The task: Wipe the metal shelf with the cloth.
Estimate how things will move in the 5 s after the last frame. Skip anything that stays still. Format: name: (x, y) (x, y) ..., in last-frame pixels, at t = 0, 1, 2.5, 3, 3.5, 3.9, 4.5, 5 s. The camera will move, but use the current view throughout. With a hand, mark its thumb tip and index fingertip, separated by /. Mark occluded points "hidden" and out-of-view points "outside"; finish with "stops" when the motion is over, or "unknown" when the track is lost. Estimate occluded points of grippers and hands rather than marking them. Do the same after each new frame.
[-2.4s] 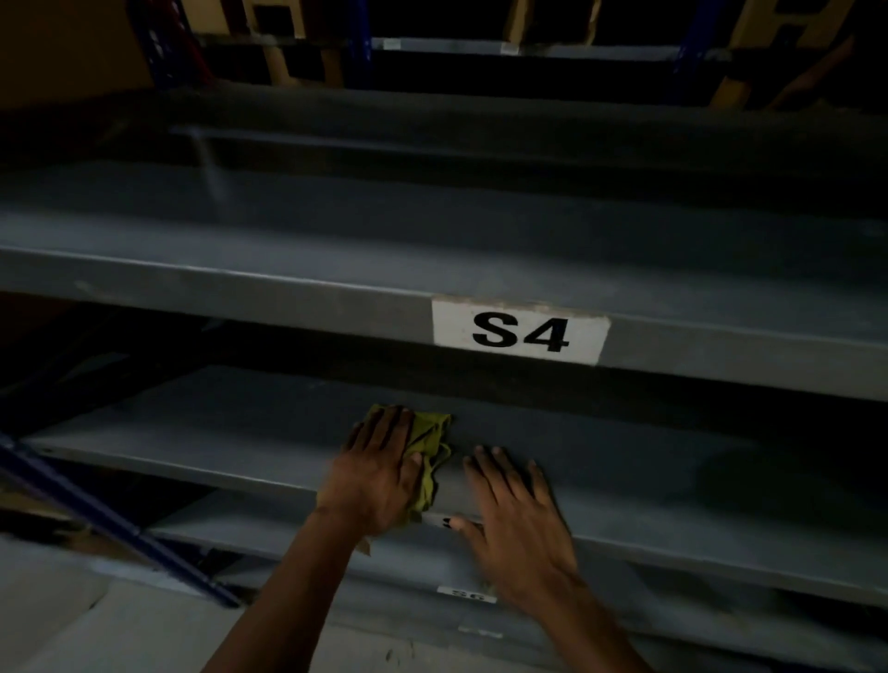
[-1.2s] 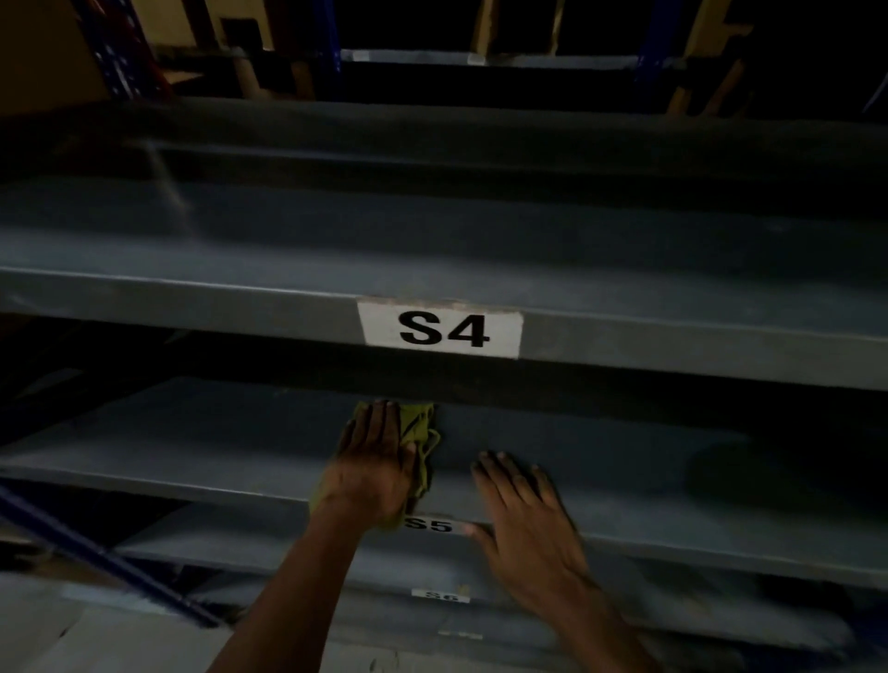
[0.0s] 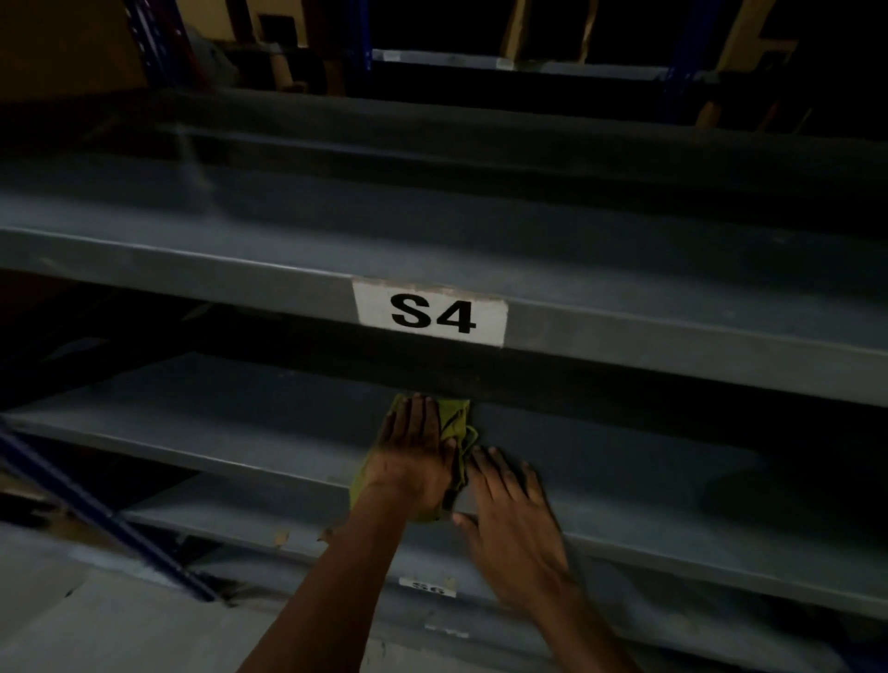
yellow-green cloth: (420, 457) (462, 465) (466, 480) (488, 470) (495, 497) (494, 486) (523, 480) (516, 502)
left hand: (449, 435)/(425, 395) (490, 449)/(465, 406) (496, 471)/(465, 423) (521, 457)/(491, 411) (529, 486)/(497, 437) (528, 475)/(499, 427) (557, 471)/(519, 425) (549, 495)/(517, 447)
right hand: (457, 516)/(473, 468) (497, 522)/(512, 457) (509, 523)/(529, 454) (521, 528)/(541, 461) (535, 499)/(538, 461) (528, 529)/(538, 464) (564, 539)/(572, 466) (563, 534)/(572, 461)

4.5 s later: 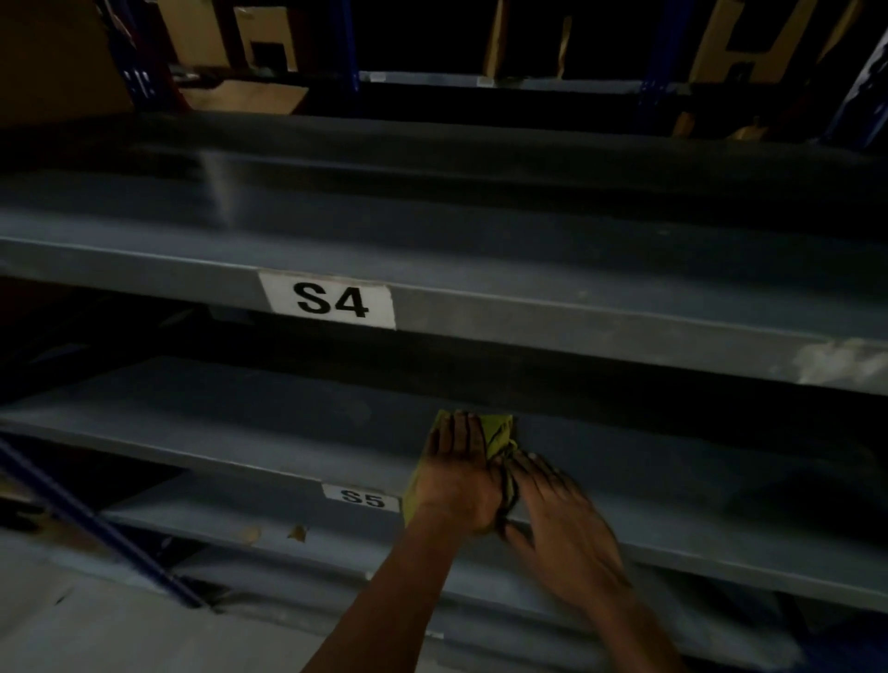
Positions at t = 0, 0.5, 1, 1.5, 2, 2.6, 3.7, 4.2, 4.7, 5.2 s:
yellow-green cloth: (466, 469) (457, 488) (469, 466) (505, 482) (500, 466) (514, 486) (542, 483) (567, 475) (576, 497) (606, 489)
left hand: (496, 458)/(467, 417) (486, 480)/(461, 437) (499, 451)/(468, 411) (536, 477)/(507, 430) (532, 447)/(501, 408) (545, 481)/(512, 433) (571, 479)/(535, 451) (609, 453)/(567, 411) (613, 489)/(567, 451) (647, 471)/(595, 423)
right hand: (499, 522)/(511, 454) (501, 518)/(510, 448) (510, 522)/(530, 448) (545, 526)/(564, 454) (538, 524)/(565, 454) (577, 537)/(587, 456) (607, 536)/(631, 470) (614, 532)/(639, 463) (650, 549)/(670, 464) (649, 549)/(670, 464)

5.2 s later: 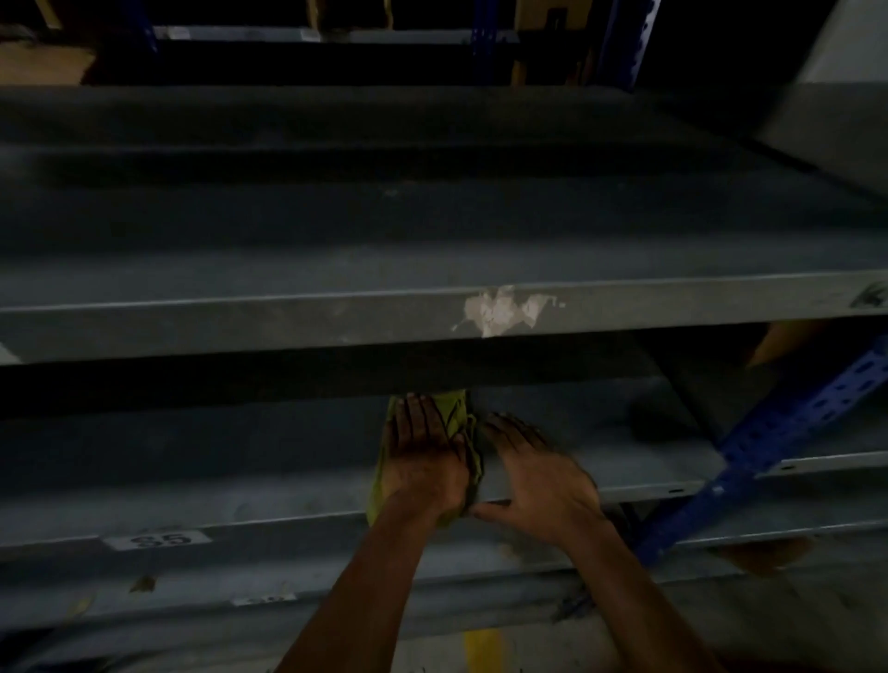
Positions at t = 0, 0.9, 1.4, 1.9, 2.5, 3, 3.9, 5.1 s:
yellow-green cloth: (427, 457) (437, 449) (452, 464) (478, 445) (480, 464) (513, 453) (539, 445) (565, 468)
left hand: (457, 431)/(418, 393) (469, 421)/(427, 396) (481, 454)/(447, 415) (510, 426)/(472, 382) (509, 454)/(471, 427) (548, 451)/(508, 430) (572, 427)/(527, 391) (597, 456)/(554, 412)
right hand: (464, 505)/(485, 416) (502, 492)/(518, 417) (503, 497)/(519, 415) (510, 496)/(523, 420) (546, 494)/(557, 417) (549, 489)/(561, 412) (585, 490)/(603, 409) (608, 488)/(615, 417)

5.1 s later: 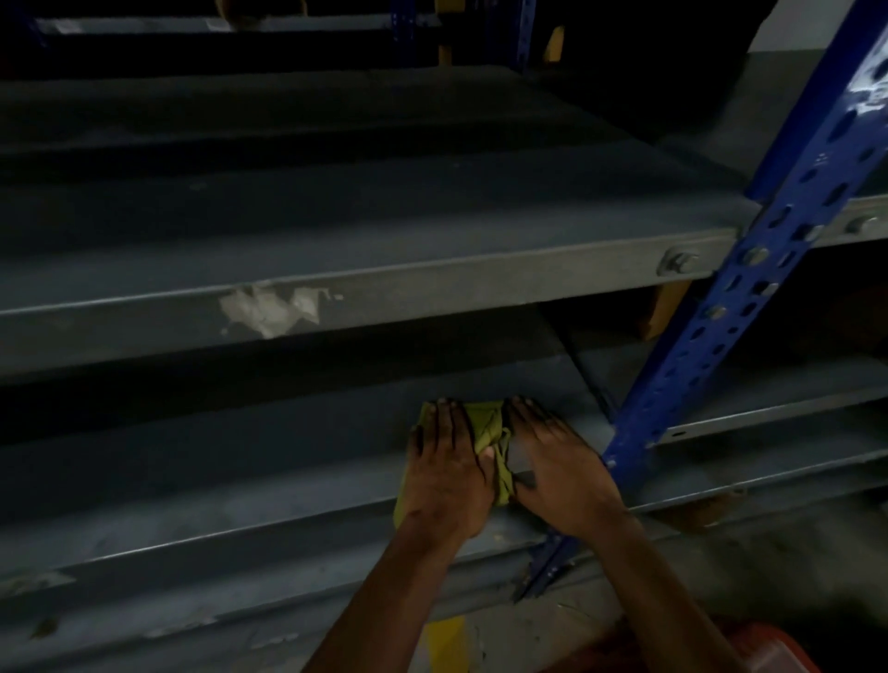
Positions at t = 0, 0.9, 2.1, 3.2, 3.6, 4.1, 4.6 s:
yellow-green cloth: (458, 459) (468, 454) (502, 432) (511, 434) (495, 454) (478, 441) (548, 434)
left hand: (485, 444)/(450, 403) (496, 442)/(459, 398) (457, 420)/(464, 399) (471, 447)/(463, 414) (427, 483)/(409, 440) (416, 495)/(404, 449) (405, 503)/(369, 447)
right hand: (503, 474)/(511, 401) (510, 469)/(517, 397) (481, 426)/(493, 400) (478, 444)/(476, 379) (453, 482)/(459, 402) (438, 440)/(447, 390) (526, 419)/(553, 384)

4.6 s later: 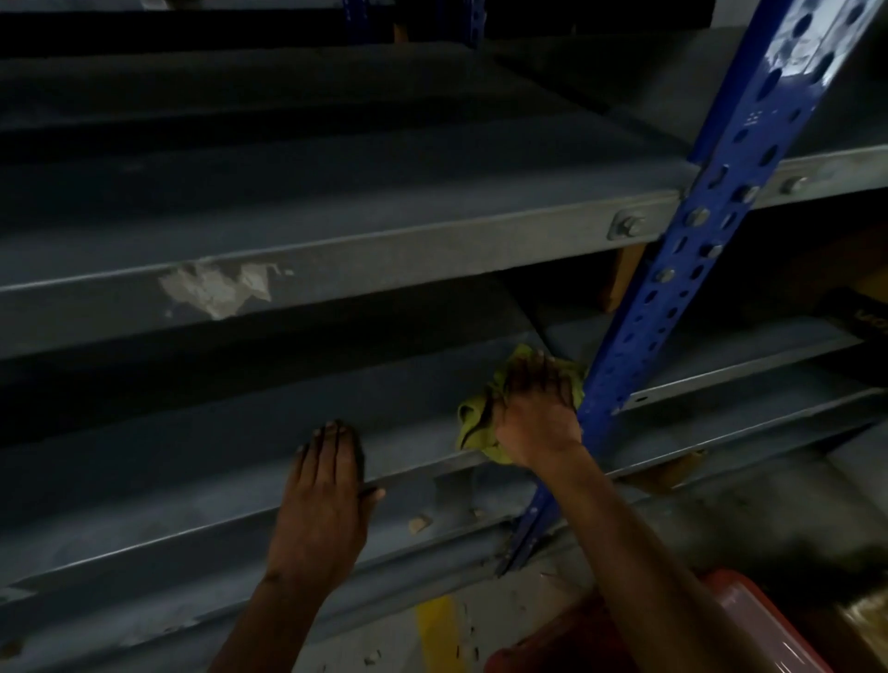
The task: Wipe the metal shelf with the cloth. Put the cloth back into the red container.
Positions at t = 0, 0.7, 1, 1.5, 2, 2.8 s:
yellow-green cloth: (519, 408) (474, 441) (401, 469) outside outside outside
left hand: (381, 485)/(342, 433) (375, 488)/(341, 436) (364, 495)/(348, 441) (503, 516)/(508, 498) (729, 619)/(717, 624) (711, 641)/(704, 630)
right hand: (497, 395)/(522, 360) (438, 467)/(441, 409) (421, 461)/(408, 449) (673, 668)/(677, 671) outside outside

